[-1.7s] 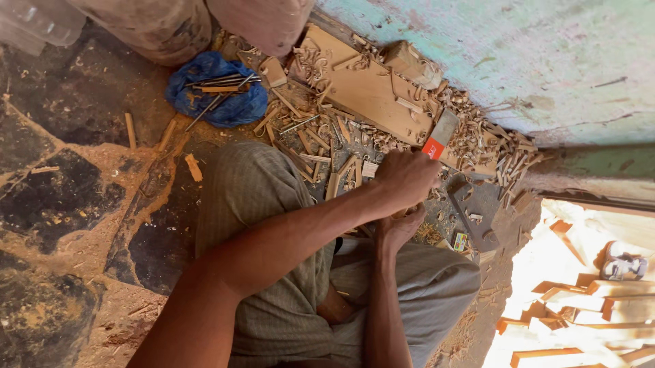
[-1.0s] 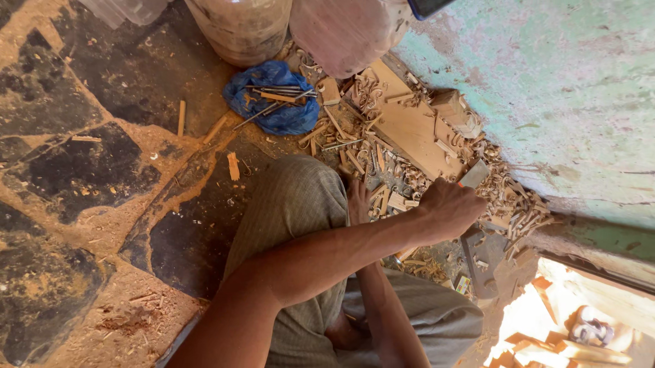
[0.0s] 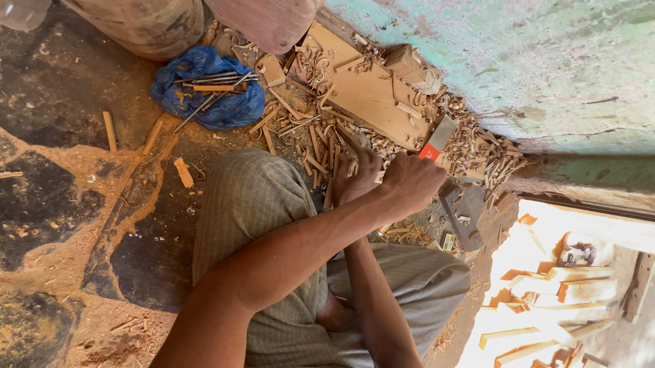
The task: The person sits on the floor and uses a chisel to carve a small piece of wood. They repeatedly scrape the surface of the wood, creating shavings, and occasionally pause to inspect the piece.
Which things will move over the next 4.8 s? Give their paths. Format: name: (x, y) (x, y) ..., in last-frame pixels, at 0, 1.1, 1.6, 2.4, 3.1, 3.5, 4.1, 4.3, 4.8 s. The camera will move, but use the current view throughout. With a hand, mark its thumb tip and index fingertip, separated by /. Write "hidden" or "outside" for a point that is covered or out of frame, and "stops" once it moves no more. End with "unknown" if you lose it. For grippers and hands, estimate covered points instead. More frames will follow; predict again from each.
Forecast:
red chisel with wooden handle: (427, 155) (427, 155) (427, 155) (427, 155) (428, 177) (418, 170) (431, 160) (424, 164) (427, 168)
small pale wooden stick: hidden (414, 166) (431, 180) hidden hidden hidden hidden hidden hidden
left hand: (422, 184)/(419, 183) (424, 148)/(419, 140) (430, 173)/(435, 167) (400, 112)/(411, 110) (413, 119)/(408, 77) (411, 118)/(406, 75) (406, 117)/(404, 71) (405, 115)/(404, 70) (401, 110)/(402, 68)
right hand: (343, 156)/(359, 144) (412, 179)/(416, 171) (438, 194)/(436, 188) (434, 201)/(433, 194) (402, 219)/(412, 216) (398, 220)/(416, 210) (411, 217)/(430, 201) (420, 217)/(427, 201) (427, 222)/(429, 206)

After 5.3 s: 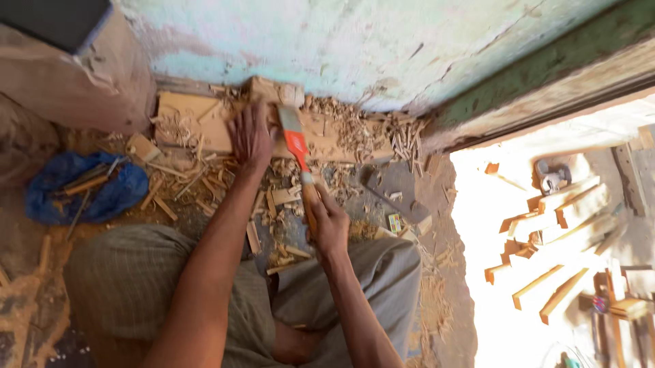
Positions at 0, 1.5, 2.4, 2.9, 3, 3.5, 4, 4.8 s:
red chisel with wooden handle: (298, 153) (292, 151) (305, 169) (301, 151) (299, 151) (335, 163) (307, 168) (315, 166)
left hand: (276, 129)/(262, 91) (271, 126)/(260, 89) (276, 127)/(283, 110) (282, 126)/(288, 118) (278, 126)/(287, 115) (296, 131)/(290, 117) (286, 126)/(290, 126) (287, 125)/(292, 122)
right hand: (312, 198)/(317, 180) (308, 189)/(310, 180) (320, 218)/(326, 202) (312, 194)/(315, 184) (310, 192)/(314, 180) (342, 218)/(350, 199) (324, 214)/(328, 196) (331, 203)/(330, 192)

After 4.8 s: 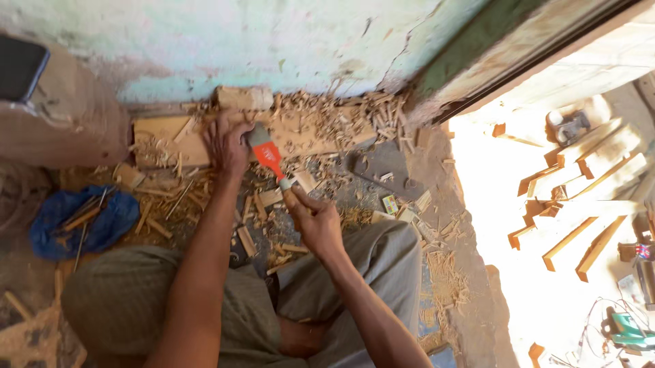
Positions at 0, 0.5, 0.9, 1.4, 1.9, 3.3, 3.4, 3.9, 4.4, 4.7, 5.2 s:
red chisel with wooden handle: (272, 163) (263, 160) (264, 165) (265, 162) (260, 148) (302, 164) (299, 156) (299, 179) (313, 167) stops
left hand: (244, 127)/(248, 123) (239, 128)/(247, 127) (228, 129)/(230, 104) (229, 129)/(214, 96) (230, 131)/(212, 96) (317, 148)/(318, 147) (323, 174)/(323, 175) (378, 137)/(373, 135) (340, 250)/(332, 233) (320, 282)/(308, 264) (293, 331)/(260, 336)
right hand: (284, 197)/(287, 187) (282, 201)/(285, 190) (282, 208)/(287, 196) (280, 200)/(287, 188) (278, 192)/(283, 182) (294, 213)/(307, 199) (294, 214)/(305, 200) (300, 214)/(308, 200) (317, 225)/(319, 212) (327, 219)/(322, 214) (344, 217)/(337, 210)

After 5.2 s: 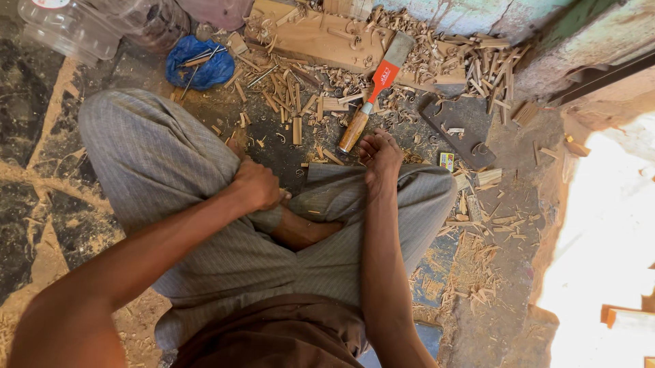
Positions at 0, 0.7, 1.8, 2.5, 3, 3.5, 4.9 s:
small pale wooden stick: hidden hidden (310, 125) (308, 132) hidden hidden (298, 113)
left hand: (286, 198)/(262, 192) (285, 164)/(282, 159) (305, 133)/(310, 122) (300, 126)/(297, 127) (272, 110)/(263, 104) (265, 107)/(268, 111) (284, 111)/(287, 104)
right hand: (377, 136)/(375, 129) (320, 168)/(330, 168) (313, 135)/(313, 125) (314, 139)/(314, 131) (309, 146)/(307, 138) (311, 144)/(309, 139) (330, 118)/(329, 117)

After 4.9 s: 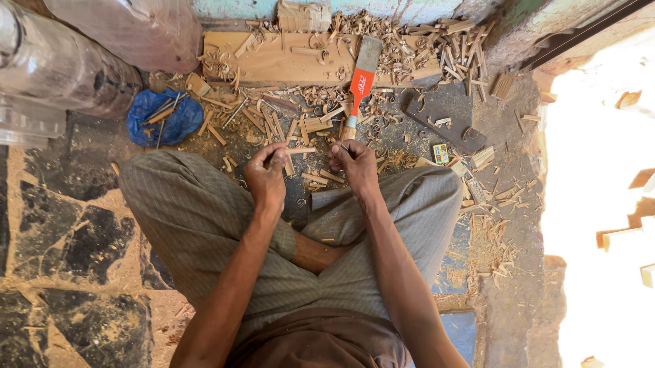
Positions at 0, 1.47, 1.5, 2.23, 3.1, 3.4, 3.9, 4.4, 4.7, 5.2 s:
red chisel with wooden handle: (358, 93) (358, 93) (358, 93) (358, 93) (358, 93) (358, 93) (362, 85) (311, 76) (307, 79) (303, 74)
small pale wooden stick: (299, 150) (309, 148) (308, 148) (295, 26) (291, 54) hidden hidden hidden hidden hidden
left hand: (284, 152)/(285, 144) (296, 150)/(296, 140) (297, 150)/(296, 140) (293, 33)/(293, 26) (281, 56)/(282, 49) (295, 43)/(301, 38) (310, 57)/(286, 26) (306, 59)/(275, 21) (296, 56)/(279, 22) (290, 52)/(275, 20)
right hand: (333, 147)/(330, 145) (332, 149)/(329, 139) (330, 150)/(327, 140) (349, 134)/(354, 128) (393, 134)/(424, 119) (346, 134)/(364, 121) (349, 144)/(360, 137) (325, 130)/(335, 119) (326, 131)/(333, 120) (322, 123)/(330, 113)

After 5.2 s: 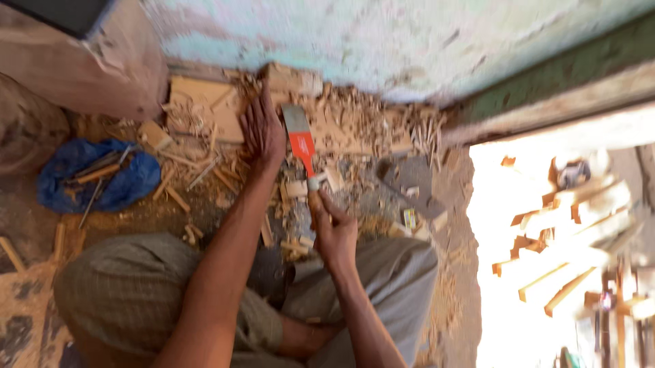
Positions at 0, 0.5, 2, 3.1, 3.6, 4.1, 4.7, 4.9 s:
red chisel with wooden handle: (304, 154) (305, 150) (331, 169) stops
left hand: (269, 111)/(259, 78) (270, 111)/(260, 77) (298, 124)/(291, 125) (246, 192)/(225, 190) (245, 175)/(246, 172) (239, 182)/(254, 171) (258, 189)/(258, 174) (271, 190)/(270, 183)
right hand: (320, 207)/(324, 192) (318, 198)/(321, 181) (315, 220)/(319, 211) stops

